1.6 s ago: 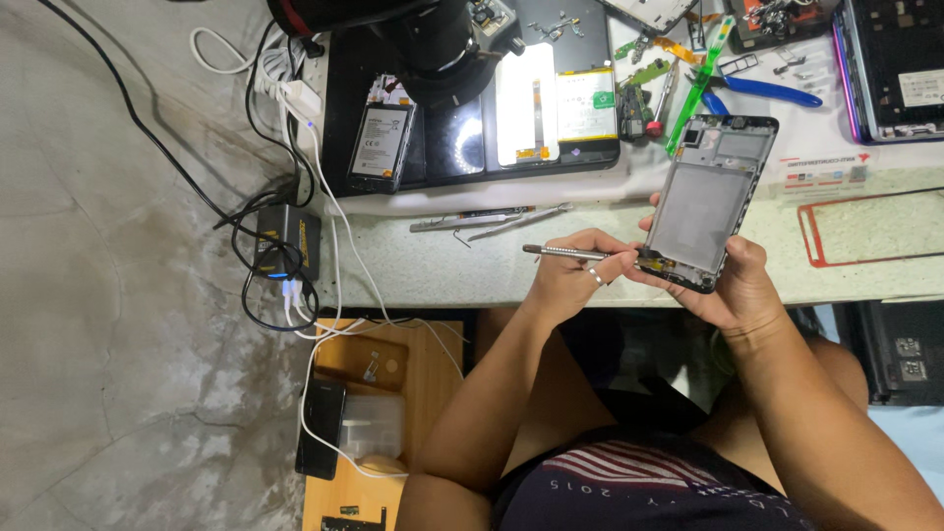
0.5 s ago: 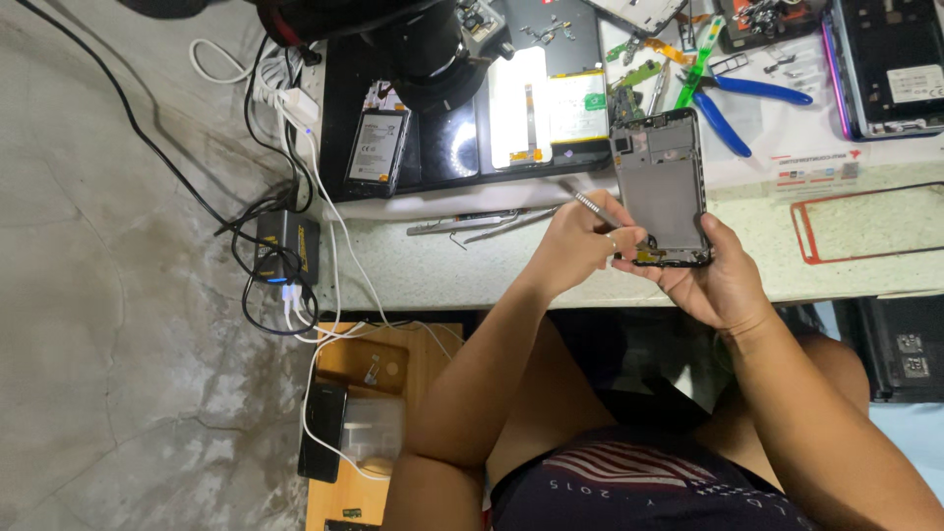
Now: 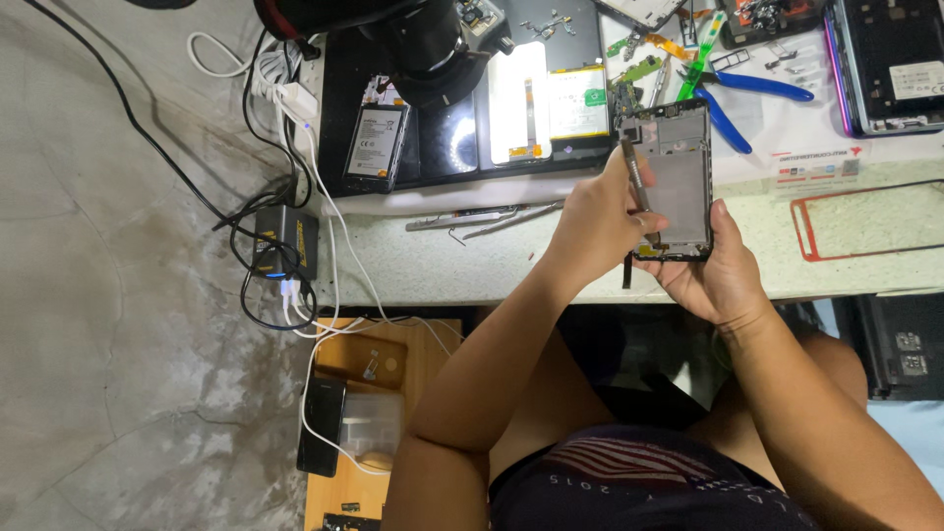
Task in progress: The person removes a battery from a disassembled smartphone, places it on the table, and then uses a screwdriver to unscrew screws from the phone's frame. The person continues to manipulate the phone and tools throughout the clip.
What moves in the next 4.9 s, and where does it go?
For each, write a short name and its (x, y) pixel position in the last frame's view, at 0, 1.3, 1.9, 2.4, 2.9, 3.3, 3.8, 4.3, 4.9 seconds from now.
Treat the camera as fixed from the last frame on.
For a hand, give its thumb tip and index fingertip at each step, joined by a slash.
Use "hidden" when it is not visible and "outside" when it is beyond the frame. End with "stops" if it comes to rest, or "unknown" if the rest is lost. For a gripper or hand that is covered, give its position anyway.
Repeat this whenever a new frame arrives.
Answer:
disassembled black smartphone frame with flex cable: (668, 181) (681, 185) (730, 198) (672, 205) (694, 228) (692, 222) (685, 223) (682, 228) (679, 232)
metal craft knife with knurled handle: (640, 192) (638, 200) (650, 341) (610, 271) (581, 222) (576, 212) (576, 215) (571, 220) (569, 220)
left hand: (662, 221)/(643, 179) (666, 232)/(647, 201) (665, 304)/(654, 278) (598, 241)/(578, 242) (626, 225)/(624, 224) (618, 219)/(623, 217) (616, 222)/(624, 214) (611, 231)/(622, 221) (606, 225)/(618, 221)
right hand: (721, 195)/(656, 187) (729, 204)/(666, 192) (712, 225)/(699, 174) (664, 262)/(650, 267) (641, 259)/(682, 185) (648, 251)/(688, 177) (647, 249)/(688, 179) (643, 257)/(678, 187) (637, 259)/(674, 189)

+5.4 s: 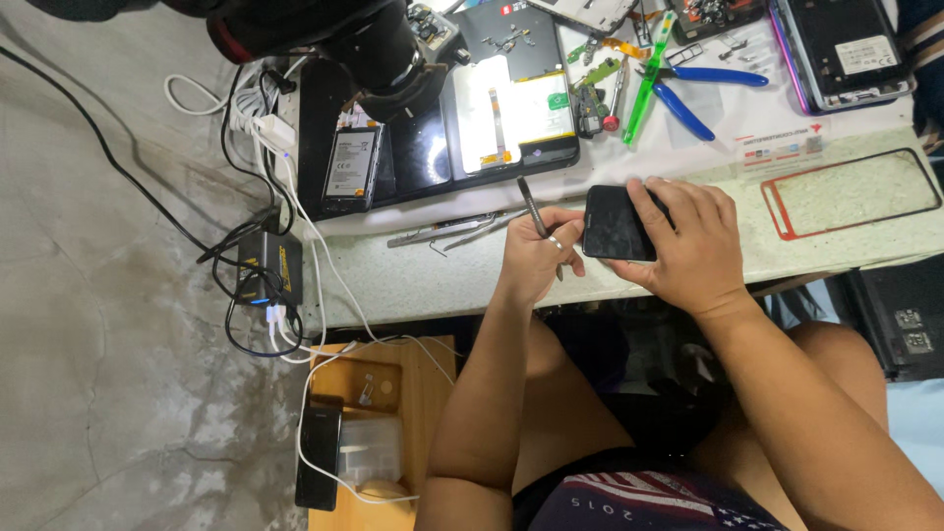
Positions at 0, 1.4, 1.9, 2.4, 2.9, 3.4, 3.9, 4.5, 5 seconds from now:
disassembled black smartphone frame with flex cable: (646, 223) (618, 244) (655, 183) (643, 151) (646, 169) (660, 156) (678, 143) (676, 145) (669, 154)
metal craft knife with knurled handle: (540, 227) (545, 234) (538, 214) (526, 184) (564, 214) (557, 189) (586, 189) (594, 196) (578, 189)
left hand: (578, 223)/(590, 218) (577, 225)/(591, 227) (545, 194)/(594, 212) (561, 156)/(560, 147) (602, 179)/(593, 172) (605, 156)/(597, 143) (643, 146)/(630, 134) (644, 147)/(633, 138) (637, 155)/(625, 145)
right hand: (609, 255)/(632, 180) (600, 281)/(618, 195) (622, 222)/(655, 131) (614, 197)/(657, 105) (616, 211)/(654, 118) (627, 198)/(679, 104) (644, 182)/(700, 88) (646, 182)/(695, 88) (641, 191)/(686, 105)

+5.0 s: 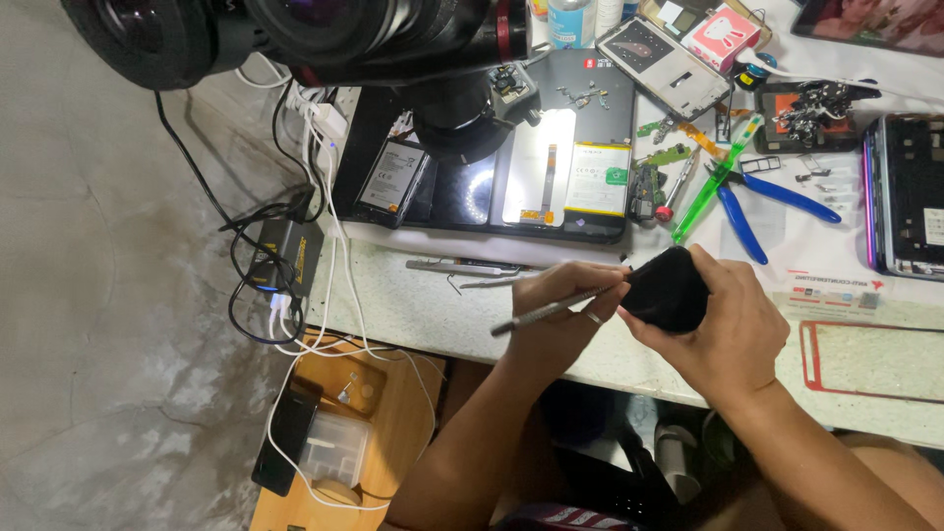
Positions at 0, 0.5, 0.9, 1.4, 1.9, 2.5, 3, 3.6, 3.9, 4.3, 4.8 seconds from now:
disassembled black smartphone frame with flex cable: (667, 291) (655, 297) (652, 298) (661, 322) (666, 316) (675, 345) (659, 326) (650, 340) (658, 327) (651, 322) (653, 333)
metal craft knife with knurled handle: (556, 307) (536, 278) (534, 281) (611, 288) (624, 271) (636, 263) (623, 255) (664, 368) (644, 257) (638, 237) (644, 251)
left hand: (627, 291)/(617, 278) (613, 292)/(605, 283) (607, 293)/(601, 286) (643, 304)/(637, 285) (650, 310)/(651, 295) (663, 316)/(649, 304) (652, 302)/(645, 291) (638, 344)/(655, 325) (658, 307)/(644, 278) (662, 300)/(643, 272) (663, 303)/(640, 284)
right hand: (629, 314)/(697, 249) (615, 318)/(680, 250) (612, 323)/(678, 253) (630, 325)/(696, 300) (640, 316)/(701, 307) (638, 326)/(683, 327) (645, 321)/(671, 310) (642, 322)/(659, 304) (639, 323)/(674, 315) (638, 322)/(671, 314) (613, 329)/(659, 300)

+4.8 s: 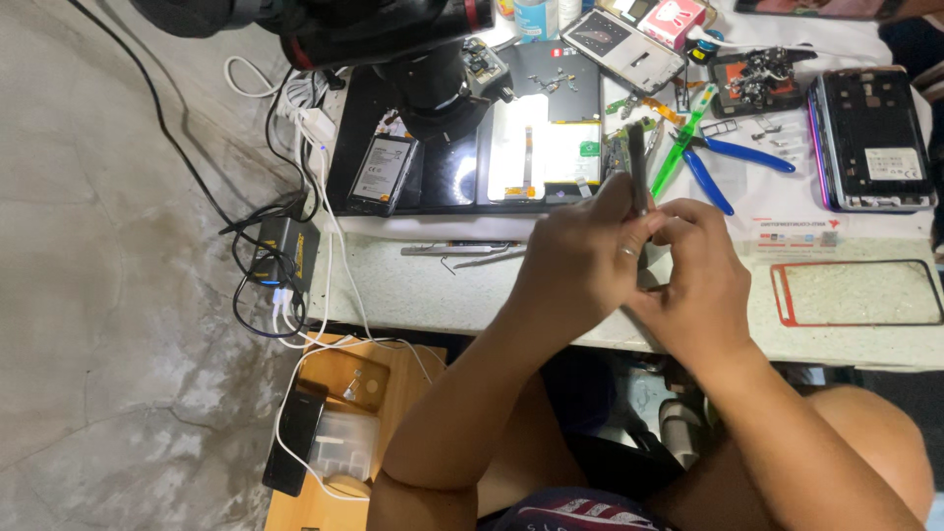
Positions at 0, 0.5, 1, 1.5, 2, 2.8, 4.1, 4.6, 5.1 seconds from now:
disassembled black smartphone frame with flex cable: (653, 254) (647, 260) (648, 240) (653, 239) (659, 239) (662, 240) (651, 223) (625, 259) (618, 251)
metal craft knife with knurled handle: (639, 174) (631, 228) (625, 192) (628, 215) (660, 295) (692, 296) (639, 246) (689, 243) (687, 228)
left hand: (659, 217)/(638, 205) (652, 242)/(641, 221) (642, 225)/(628, 212) (647, 233)/(630, 221) (645, 267)/(657, 248) (655, 279)/(662, 254) (695, 279)/(658, 234) (716, 288)/(702, 284) (693, 255)/(695, 234)
right hand: (617, 265)/(656, 227) (638, 238)/(659, 222) (614, 240)/(678, 221) (712, 215)/(741, 217) (628, 256)/(652, 212) (628, 244)/(643, 230) (649, 283)/(679, 258) (509, 250)/(501, 242) (507, 247)/(498, 236)

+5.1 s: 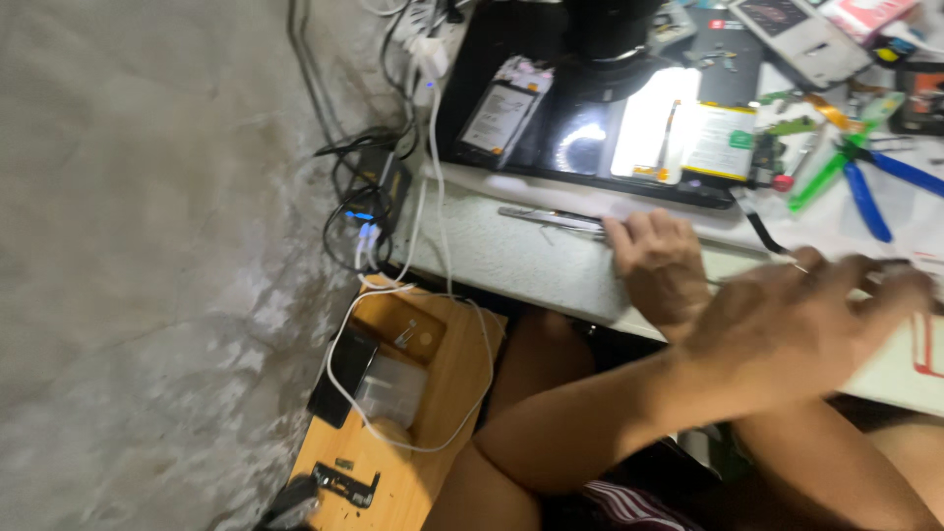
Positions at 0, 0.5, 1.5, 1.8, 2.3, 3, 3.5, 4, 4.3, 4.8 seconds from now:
disassembled black smartphone frame with flex cable: (782, 273) (832, 250) (849, 272) (866, 275) (869, 276) (867, 275) (877, 278) (867, 276) (867, 285) (828, 327)
metal craft knife with knurled handle: (878, 267) (881, 252) (815, 203) (829, 197) (834, 191) (837, 191) (843, 194) (835, 198) (827, 239) (761, 447)
long thin metal pry tool: (627, 240) (719, 363) outside outside outside outside outside outside outside outside
left hand: (879, 296)/(885, 274) (851, 264)/(851, 239) (852, 235)/(845, 225) (865, 236)/(858, 222) (871, 232)/(862, 219) (873, 230)/(860, 219) (879, 234)/(869, 219) (871, 235)/(865, 217) (846, 271)/(852, 261) (824, 412)/(806, 392)
right hand: (624, 239)/(615, 227) (753, 407)/(724, 345) outside outside outside outside (934, 259)/outside (919, 252)/outside (928, 290)/outside (850, 407)/(908, 436)

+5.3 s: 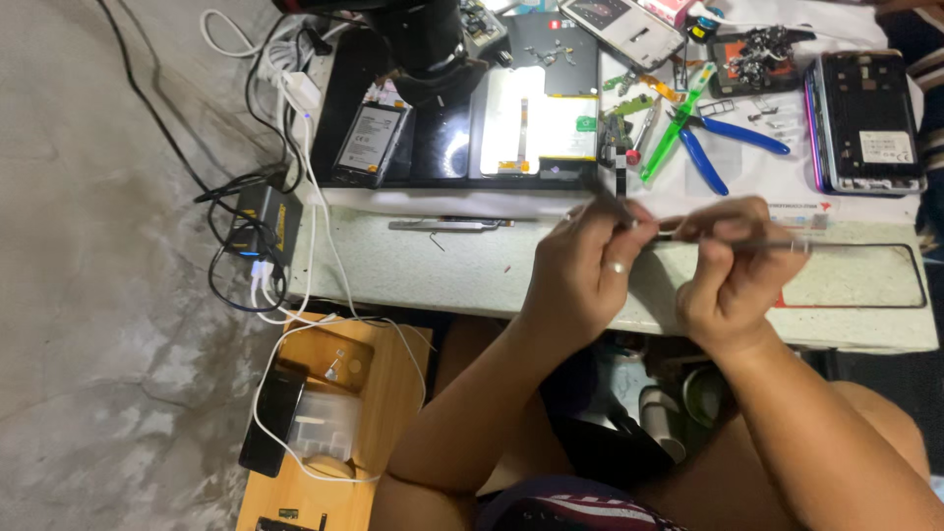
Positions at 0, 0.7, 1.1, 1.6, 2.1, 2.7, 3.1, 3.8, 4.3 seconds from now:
disassembled black smartphone frame with flex cable: (656, 240) (650, 223) (651, 219) (652, 219) (652, 217) (648, 216) (646, 216) (636, 212) (634, 213)
metal craft knife with knurled handle: (612, 207) (592, 222) (594, 216) (618, 206) (631, 112) (627, 110) (629, 124) (577, 168) (612, 134)
long thin metal pry tool: (767, 243) (769, 191) (771, 187) (770, 188) (773, 185) (762, 165) (757, 183) (743, 172) (741, 176)
left hand: (639, 227)/(641, 216) (630, 225)/(624, 203) (635, 220)/(625, 195) (644, 212)/(636, 180) (648, 165)/(627, 157) (642, 163)/(621, 157) (641, 174)/(627, 164) (614, 191)/(611, 176) (621, 186)/(628, 173)
right hand: (710, 235)/(739, 229) (702, 196)/(726, 191) (700, 195)/(727, 188) (698, 193)/(725, 187) (696, 195)/(724, 184) (701, 185)/(734, 179) (684, 196)/(719, 184) (677, 187)/(710, 182) (676, 192)/(708, 181)

